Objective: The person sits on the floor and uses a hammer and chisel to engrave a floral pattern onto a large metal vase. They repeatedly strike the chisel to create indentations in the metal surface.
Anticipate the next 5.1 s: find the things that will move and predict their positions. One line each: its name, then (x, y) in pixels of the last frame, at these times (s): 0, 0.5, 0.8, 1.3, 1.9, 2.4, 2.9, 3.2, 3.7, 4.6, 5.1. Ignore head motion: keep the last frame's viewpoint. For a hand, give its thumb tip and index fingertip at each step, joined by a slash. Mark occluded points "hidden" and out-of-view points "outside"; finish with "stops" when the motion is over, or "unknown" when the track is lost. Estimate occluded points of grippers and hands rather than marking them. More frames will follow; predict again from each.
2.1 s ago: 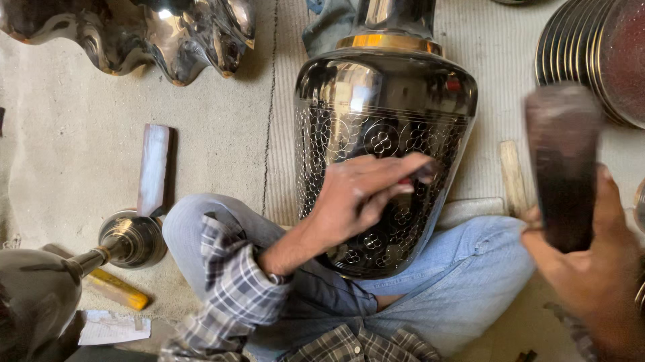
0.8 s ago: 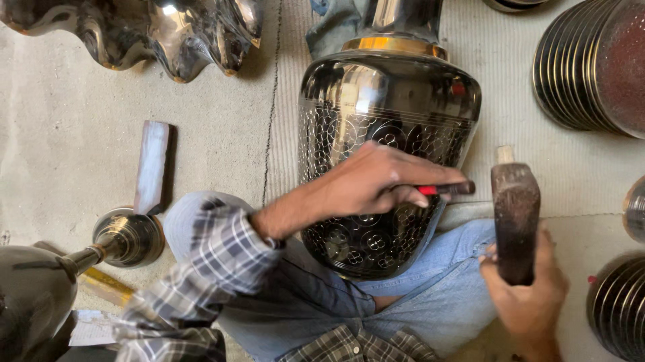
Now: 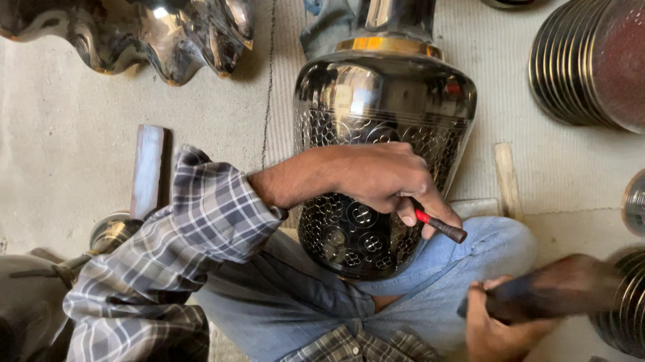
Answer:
dark wooden mallet stick: (539, 293) (549, 321) (538, 303) (517, 241) (487, 154) (453, 159) (464, 160) (492, 156) (602, 233) (452, 124) (474, 99)
small chisel with red band: (435, 223) (440, 225) (440, 227) (442, 207) (381, 173) (368, 182) (377, 181) (385, 159) (437, 186) (367, 165) (358, 166)
left hand: (412, 214)/(457, 225) (415, 229)/(472, 237) (417, 232)/(471, 240) (416, 206)/(461, 200) (383, 178)/(385, 154) (383, 181)/(366, 160) (390, 179)/(382, 167) (395, 173)/(381, 137) (397, 180)/(452, 173) (380, 172)/(367, 144) (380, 173)/(355, 155)
right hand: (482, 280)/(547, 281) (489, 285)/(522, 289) (475, 282)/(505, 283) (496, 260)/(533, 244) (552, 195)/(540, 135) (538, 163)/(467, 137) (538, 150)/(483, 134) (556, 194)/(523, 130) (556, 224)/(577, 216) (533, 155)/(480, 102) (551, 127)/(496, 79)

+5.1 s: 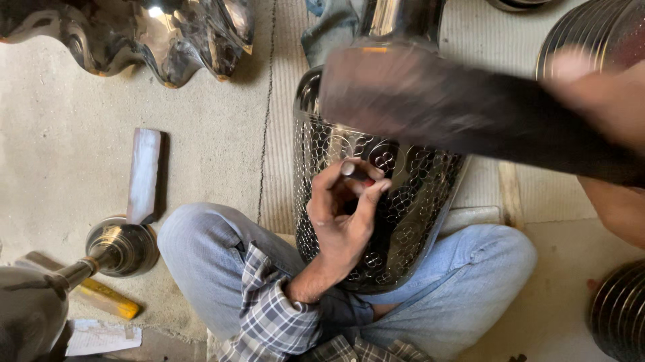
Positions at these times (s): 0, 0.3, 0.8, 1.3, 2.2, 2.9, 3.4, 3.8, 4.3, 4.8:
dark wooden mallet stick: (479, 113) (463, 156) (521, 183) (587, 235) (517, 215) (465, 135) (580, 81) (503, 135) (493, 191) (543, 282)
small chisel with red band: (359, 177) (370, 181) (421, 176) (438, 199) (444, 190) (373, 167) (356, 170) (403, 165) (419, 177) (449, 196)
left hand: (381, 184)/(356, 165) (384, 180)/(373, 168) (412, 189)/(435, 164) (406, 200)/(459, 189) (408, 183)/(459, 181) (380, 176)/(371, 148) (377, 175)/(349, 157) (402, 173)/(409, 143) (405, 186)/(433, 161) (419, 198)/(478, 195)
right hand: (557, 143)/(503, 95) (550, 179)/(497, 132) (544, 239)/(560, 173) (515, 251)/(556, 232) (512, 245)/(550, 210) (539, 155)/(490, 113) (577, 152)/(530, 87) (555, 192)/(529, 128) (531, 235)/(541, 181) (496, 263)/(568, 254)

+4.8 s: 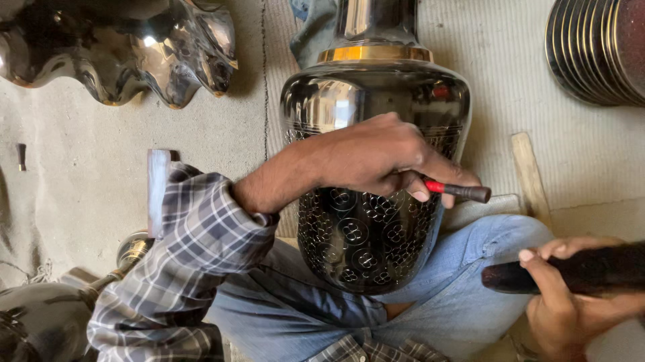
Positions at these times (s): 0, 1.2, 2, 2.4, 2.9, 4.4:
dark wooden mallet stick: (574, 274) (453, 117) (523, 148) (586, 184) (548, 249) (473, 146)
small chisel with red band: (450, 189) (344, 162) (414, 160) (435, 179) (450, 190) (383, 158)
left hand: (421, 192)/(480, 185) (369, 169)/(336, 146) (411, 170)/(432, 140) (394, 181)/(450, 168) (425, 201)/(475, 187) (395, 160)/(394, 137)
right hand: (520, 254)/(602, 241) (544, 159)/(495, 106) (550, 211)/(552, 129) (510, 235)/(568, 193) (479, 264)/(558, 247) (539, 190)/(528, 140)

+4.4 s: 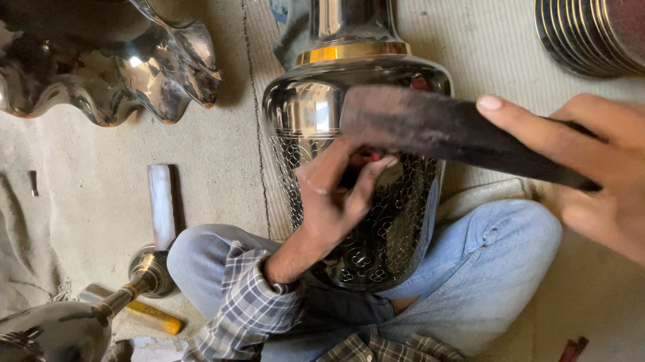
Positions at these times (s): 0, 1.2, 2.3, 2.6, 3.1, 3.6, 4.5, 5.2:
dark wooden mallet stick: (466, 134) (506, 187) (469, 257) (473, 270) (496, 265) (501, 235) (519, 168) (477, 235)
small chisel with red band: (372, 155) (410, 161) (432, 180) (430, 199) (427, 205) (421, 139) (418, 160) (426, 203)
left hand: (384, 156)/(380, 132) (404, 166)/(434, 147) (413, 189)/(456, 175) (408, 205)/(454, 204) (406, 208)/(448, 210) (384, 157)/(435, 132) (400, 170)/(430, 146) (396, 211)/(444, 205)
right hand: (538, 173)/(521, 123) (519, 230)/(565, 183) (419, 289)/(454, 266) (420, 293)/(488, 275) (433, 283)/(501, 279) (447, 269)/(509, 237) (514, 230)/(551, 184) (444, 269)/(504, 241)

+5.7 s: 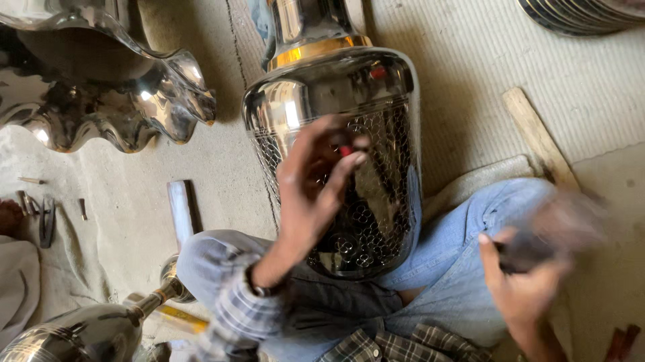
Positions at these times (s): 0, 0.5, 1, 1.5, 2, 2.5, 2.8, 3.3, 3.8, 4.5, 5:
dark wooden mallet stick: (549, 233) (481, 141) (446, 90) (433, 126) (443, 115) (418, 140) (416, 123) (537, 86) (495, 133) (558, 234) (525, 179)
small chisel with red band: (345, 148) (334, 157) (335, 163) (350, 159) (345, 152) (349, 165) (343, 163) (348, 157) (396, 156) (382, 147) (335, 165)
left hand: (358, 157)/(345, 120) (351, 164)/(327, 139) (351, 169)/(326, 148) (355, 160)/(341, 131) (350, 164)/(344, 133) (356, 165)/(351, 141) (354, 171)/(338, 152) (356, 167)/(346, 143) (380, 168)/(403, 141) (384, 160)/(398, 133) (351, 172)/(320, 147)
right hand: (486, 240)/(538, 230) (526, 192)/(555, 139) (512, 180)/(505, 132) (537, 164)/(456, 116) (531, 163)/(477, 109) (502, 181)/(463, 119) (514, 175)/(448, 105) (516, 154)/(523, 111) (502, 201)/(526, 118) (502, 250)/(583, 235) (486, 229)/(534, 182)

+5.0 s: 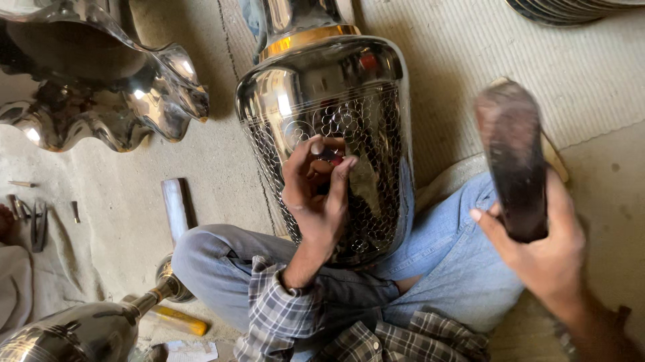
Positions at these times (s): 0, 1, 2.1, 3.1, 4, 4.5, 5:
dark wooden mallet stick: (514, 163) (452, 102) (533, 200) (487, 160) (400, 106) (408, 137) (482, 122)
small chisel with red band: (329, 155) (361, 140) (414, 174) (364, 140) (340, 154) (338, 167) (385, 152)
left hand: (345, 162)/(314, 137) (365, 154)/(354, 121) (396, 182)/(434, 165) (366, 151)/(364, 114) (348, 162)/(336, 140) (346, 168)/(329, 151) (369, 163)/(385, 138)
right hand: (479, 214)/(523, 166) (520, 157)/(492, 80) (470, 240)/(550, 202) (491, 200)/(533, 162) (499, 157)/(433, 94) (505, 142)/(424, 115) (506, 182)/(508, 106)

